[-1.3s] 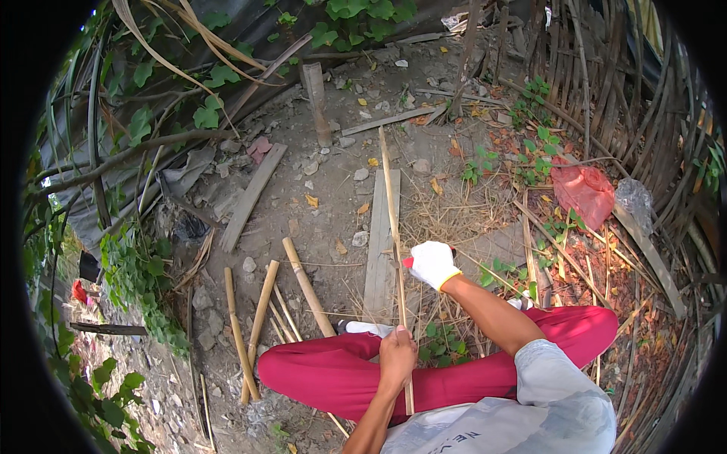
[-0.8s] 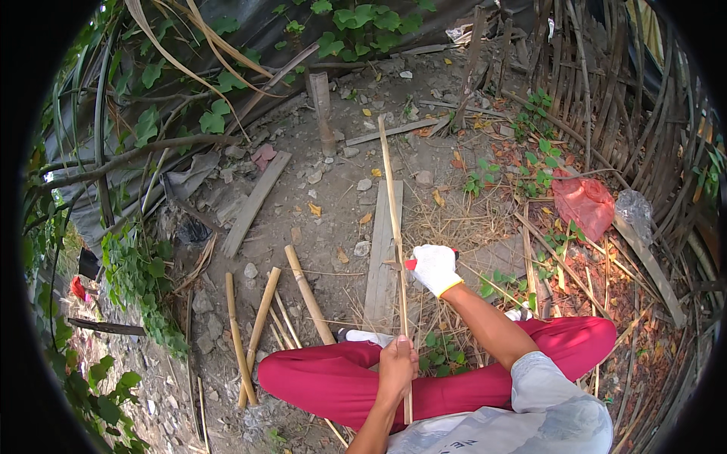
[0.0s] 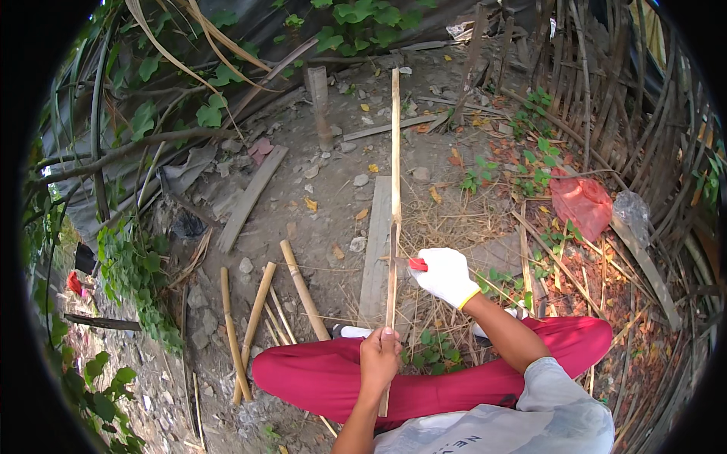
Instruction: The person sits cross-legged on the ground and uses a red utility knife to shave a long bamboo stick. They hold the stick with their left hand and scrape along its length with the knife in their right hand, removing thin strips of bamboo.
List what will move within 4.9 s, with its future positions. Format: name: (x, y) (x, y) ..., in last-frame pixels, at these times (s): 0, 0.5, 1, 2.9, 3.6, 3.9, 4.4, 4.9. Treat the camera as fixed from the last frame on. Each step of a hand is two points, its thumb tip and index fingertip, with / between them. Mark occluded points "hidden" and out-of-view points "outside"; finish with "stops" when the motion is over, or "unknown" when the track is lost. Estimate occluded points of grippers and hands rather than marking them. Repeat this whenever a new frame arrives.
long split bamboo stick: (395, 236) (384, 243) (385, 274) (391, 286) (411, 287) (398, 261) (372, 223) (292, 234)
red utility knife: (419, 264) (424, 288) (406, 294) (403, 304) (439, 238) (439, 244) (431, 248) (439, 298)
left hand: (389, 327)/(399, 337) (390, 341)/(383, 334) (389, 340)/(398, 344) (395, 345)/(403, 358) (420, 363)/(424, 377) (402, 333)/(400, 344) (373, 349)/(371, 350) (315, 384)/(310, 386)
right hand: (413, 268)/(426, 267) (418, 291)/(430, 288) (398, 298)/(414, 301) (411, 307)/(415, 306) (444, 240)/(448, 240) (429, 256)/(442, 255) (408, 249)/(415, 261) (437, 309)/(440, 301)

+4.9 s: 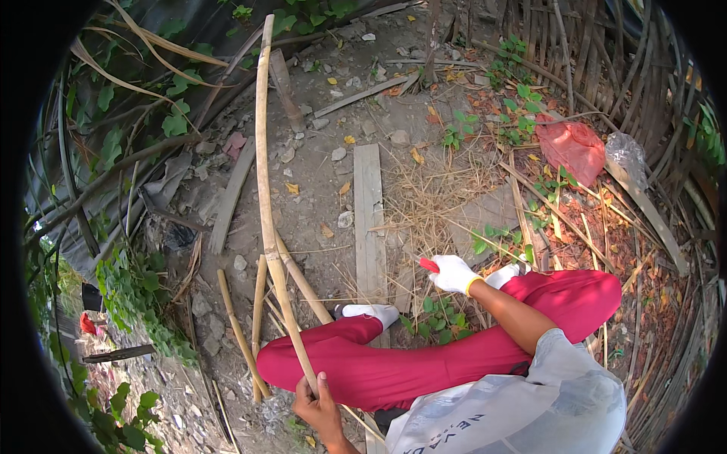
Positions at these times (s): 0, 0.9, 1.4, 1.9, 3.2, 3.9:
long split bamboo stick: (267, 227) (272, 249) (268, 256) (267, 269) (196, 190) (234, 126)
red utility knife: (431, 266) (524, 211) (513, 260) (520, 262) stops
left hand: (318, 375)/(315, 377) (267, 416)/(251, 414) (257, 428)/(242, 427) (232, 430)/(222, 426) unknown
right hand: (432, 277)/(434, 267) (514, 223)/(519, 223) (511, 260)/(517, 260) (633, 201)/(635, 202) (547, 329)/(544, 330) (658, 281)/(668, 286)

